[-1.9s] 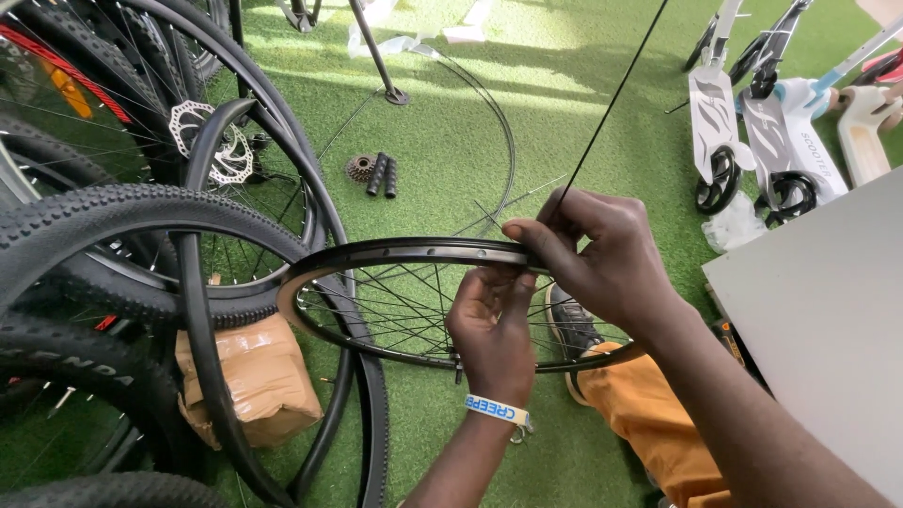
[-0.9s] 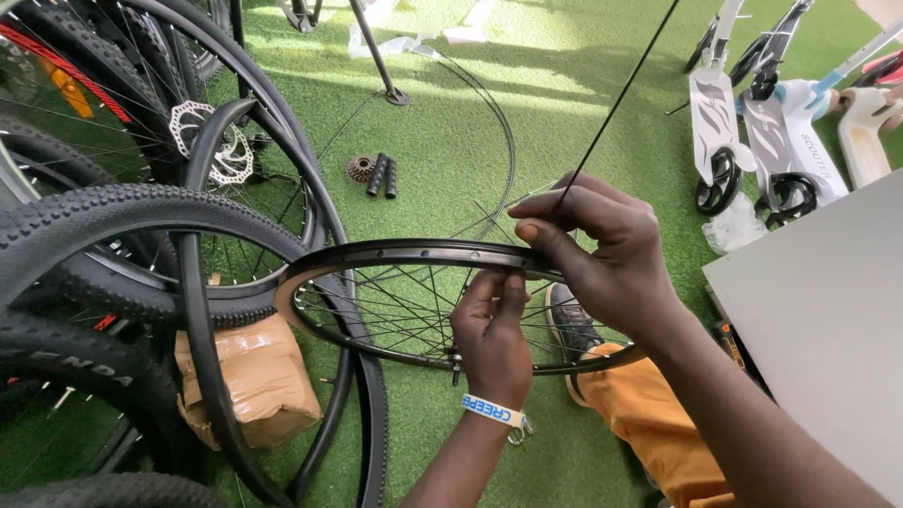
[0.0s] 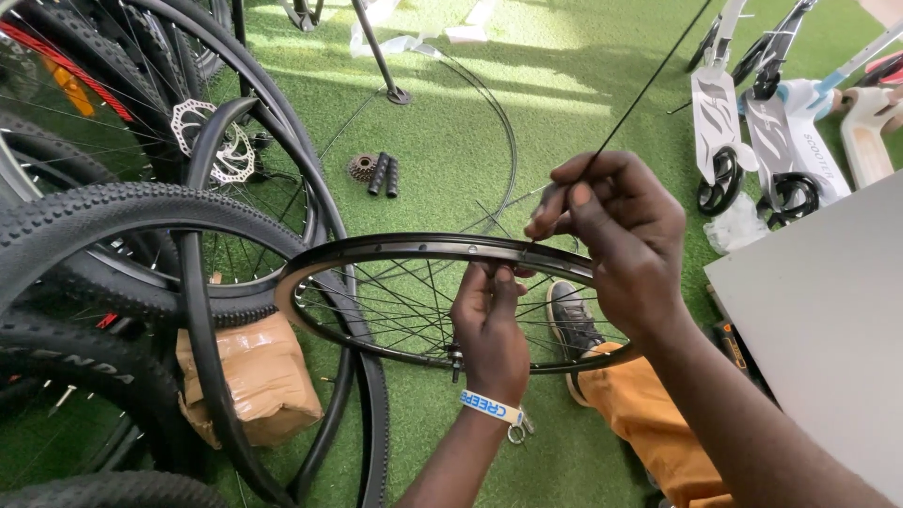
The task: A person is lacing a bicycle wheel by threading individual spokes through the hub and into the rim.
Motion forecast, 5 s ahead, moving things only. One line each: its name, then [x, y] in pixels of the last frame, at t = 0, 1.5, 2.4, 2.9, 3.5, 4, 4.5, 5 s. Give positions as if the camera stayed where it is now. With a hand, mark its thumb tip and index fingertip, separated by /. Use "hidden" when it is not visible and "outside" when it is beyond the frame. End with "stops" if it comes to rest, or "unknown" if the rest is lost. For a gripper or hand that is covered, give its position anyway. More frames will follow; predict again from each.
black spoked bicycle wheel: [459, 302] [454, 291] [454, 281] [466, 279] [463, 282] [470, 286] [458, 276] [447, 275]
loose black spoke: [621, 121] [528, 137] [502, 331] [494, 390] [578, 328] [545, 316] [539, 342] [528, 338]
left hand: [505, 270]/[517, 279] [480, 258]/[486, 243] [440, 252]/[459, 246] [447, 279]/[463, 282] [493, 337]/[489, 315] [497, 316]/[491, 322] [485, 285]/[482, 296] [467, 288]/[470, 300]
right hand: [571, 194]/[559, 183] [574, 201]/[550, 193] [541, 261]/[528, 259] [517, 386]/[501, 390] [565, 366]/[557, 378] [539, 347]/[528, 380] [498, 355]/[497, 356] [478, 335]/[466, 322]

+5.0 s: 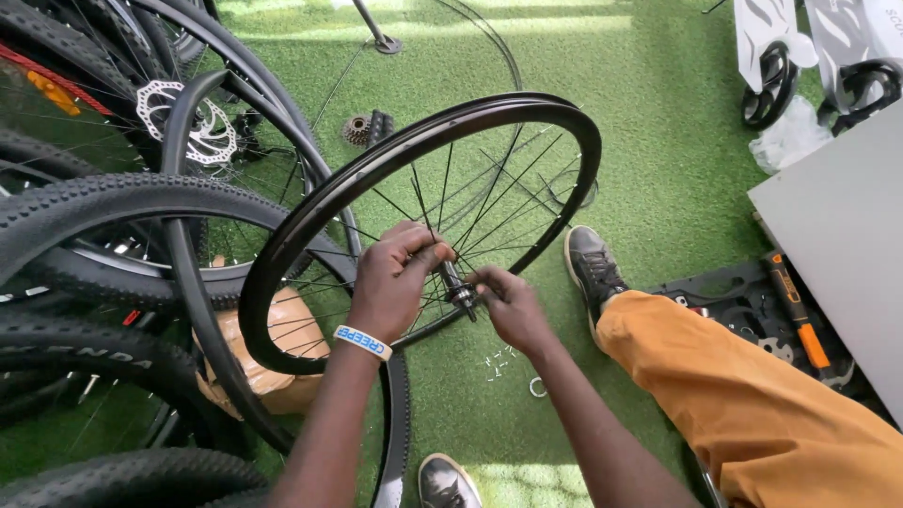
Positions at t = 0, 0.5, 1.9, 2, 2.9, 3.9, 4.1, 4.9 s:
black spoked bicycle wheel: [422, 234] [430, 235] [423, 242] [424, 244] [423, 238] [429, 259] [422, 264] [430, 246]
loose black spoke: [532, 292] [525, 289] [553, 295] [556, 302] [553, 239] [536, 107] [531, 71] [481, 71]
left hand: [446, 245]/[451, 258] [440, 255]/[442, 266] [439, 258]/[444, 264] [440, 259]/[444, 263] [490, 257]/[487, 268] [504, 273]/[498, 295] [488, 276]/[494, 294] [468, 259]/[470, 264]
right hand: [480, 293]/[466, 281] [474, 302]/[466, 297] [529, 289]/[529, 292] [538, 291]/[536, 295] [544, 254]/[521, 259] [657, 158]/[613, 152] [546, 120]/[527, 140] [502, 114]/[480, 133]

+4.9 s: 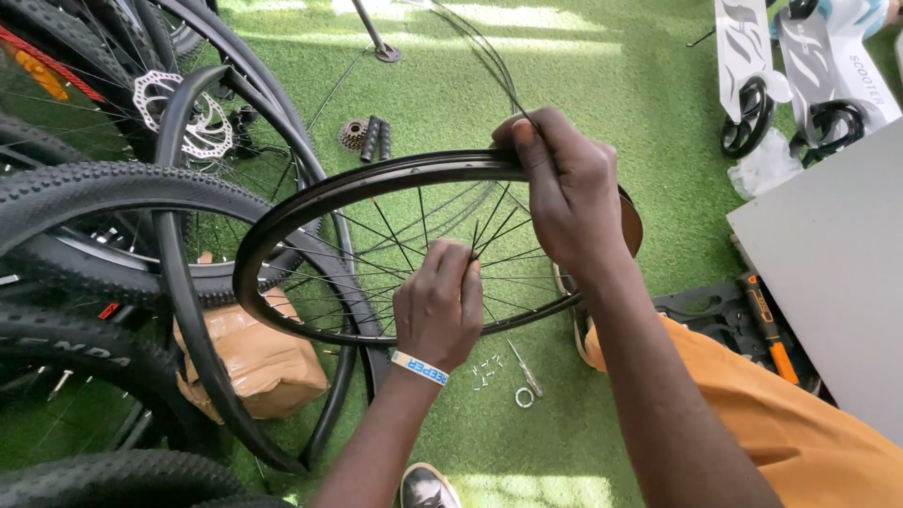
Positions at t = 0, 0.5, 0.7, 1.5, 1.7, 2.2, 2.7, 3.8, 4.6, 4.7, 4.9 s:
black spoked bicycle wheel: [437, 248] [443, 249] [446, 246] [460, 244] [461, 246] [446, 256] [446, 274] [463, 270] [464, 280] stops
loose black spoke: [502, 82] [578, 297] [594, 343] [520, 388] [505, 397] [474, 416] [448, 217] [490, 222] [728, 271] [725, 281] [705, 284]
left hand: [471, 264]/[472, 269] [477, 252]/[487, 261] [481, 255]/[486, 264] [491, 265]/[500, 272] [494, 267]/[503, 273] [489, 264]/[493, 275] [477, 281]/[485, 297] [529, 273]/[536, 284] [521, 279]/[522, 286] stops
right hand: [521, 123]/[496, 141] [639, 253]/[605, 220] [538, 333]/[537, 338] [499, 361]/[500, 368] [504, 363]/[502, 369] [449, 451]/[447, 450] [492, 314]/[496, 305] [541, 293]/[530, 280] [595, 281]/[577, 295] [592, 281]/[578, 286] [579, 280]/[562, 280]

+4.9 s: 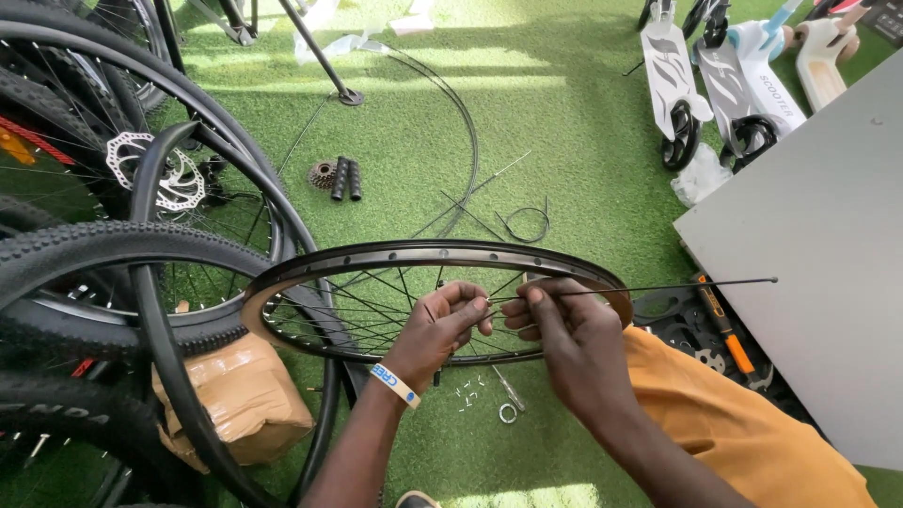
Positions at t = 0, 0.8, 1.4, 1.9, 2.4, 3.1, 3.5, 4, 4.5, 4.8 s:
loose black spoke: [635, 289] [629, 298] [663, 281] [641, 131] [654, 140] [664, 126] [637, 128] [593, 112] [559, 123] [521, 110]
small silver spoke nipple: [490, 299] [488, 300] [489, 299] [508, 230] [509, 247] hidden hidden hidden hidden hidden
left hand: [486, 301]/[489, 304] [485, 301]/[487, 299] [480, 293]/[485, 301] [500, 329]/[483, 328] [472, 277]/[499, 302] [479, 285]/[505, 295] [494, 284]/[499, 281] [486, 280]/[505, 282] [483, 279]/[504, 285] [490, 277]/[501, 270]
right hand: [532, 296]/[518, 297] [521, 293]/[522, 297] [536, 286]/[529, 296] [581, 153]/[554, 193] [582, 174]/[553, 208] [549, 189]/[535, 220] [517, 212]/[518, 231] [506, 206]/[502, 230] [492, 213]/[494, 231] [475, 214]/[486, 231]

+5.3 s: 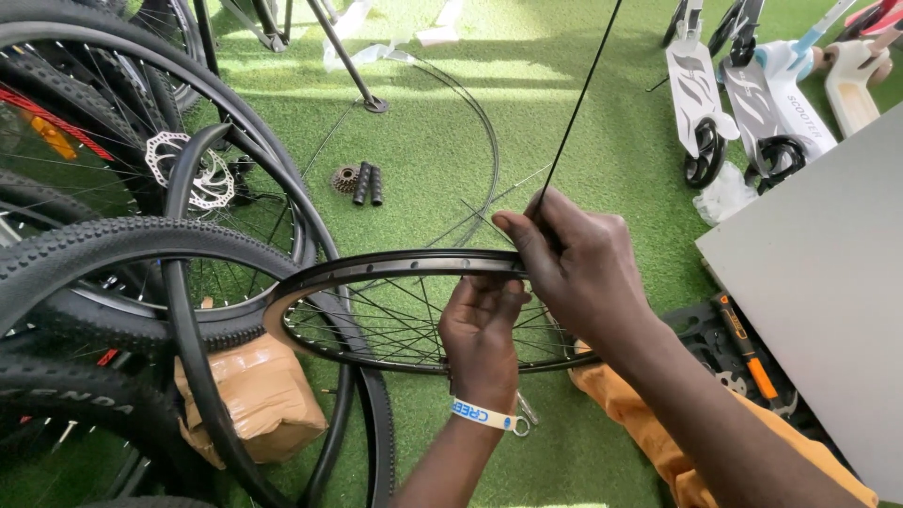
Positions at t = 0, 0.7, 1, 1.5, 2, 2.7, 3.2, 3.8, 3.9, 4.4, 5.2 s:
loose black spoke: [571, 124] [571, 126] [564, 129] [566, 128] [574, 126] [590, 127] [574, 132] [603, 127] [586, 121] [625, 128] [574, 138]
left hand: [520, 280]/[513, 270] [508, 288]/[502, 278] [503, 284]/[516, 275] [506, 285]/[518, 277] [509, 290]/[505, 286] [512, 291]/[510, 284] [507, 284]/[513, 280] [507, 284]/[504, 278] [506, 283]/[506, 281] [497, 282]/[509, 280] [494, 276]/[499, 270]
right hand: [502, 220]/[524, 246] [506, 227]/[528, 244] [501, 229]/[521, 242] [496, 229]/[518, 241] [495, 235]/[526, 250] [502, 239]/[536, 257] [519, 232]/[525, 206] [530, 232]/[545, 217] [523, 233]/[534, 219] [585, 207]/[575, 201] [579, 230]/[562, 230]

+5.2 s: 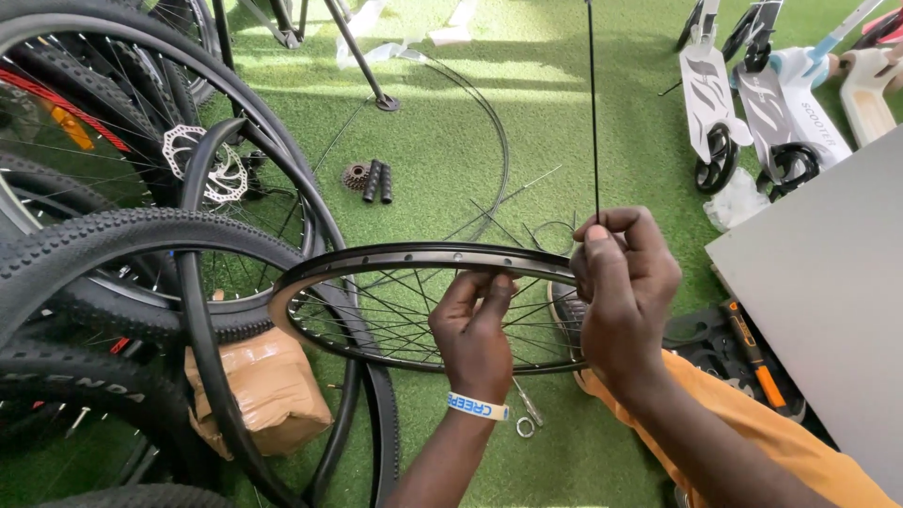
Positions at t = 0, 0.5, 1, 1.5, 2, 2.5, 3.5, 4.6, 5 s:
black spoked bicycle wheel: [454, 308] [452, 306] [448, 306] [451, 288] [459, 267] [455, 269] [442, 309] [440, 300] [446, 302]
loose black spoke: [594, 141] [580, 142] [559, 151] [508, 328] [490, 388] [507, 351] [596, 162] [626, 141] [509, 218]
left hand: [507, 277]/[513, 272] [507, 274]/[504, 265] [495, 268]/[509, 263] [484, 280]/[494, 276] [485, 295]/[487, 282] [488, 301]/[492, 290] [488, 324]/[491, 314] [535, 302]/[529, 303] [530, 284]/[539, 280]
right hand: [596, 234]/[578, 233] [589, 225]/[571, 230] [576, 224]/[558, 228] [498, 375]/[498, 411] [485, 421]/[479, 413] [490, 433]/[490, 435] [583, 230]/[585, 218] [580, 226]/[586, 213] [546, 290]/[548, 280]

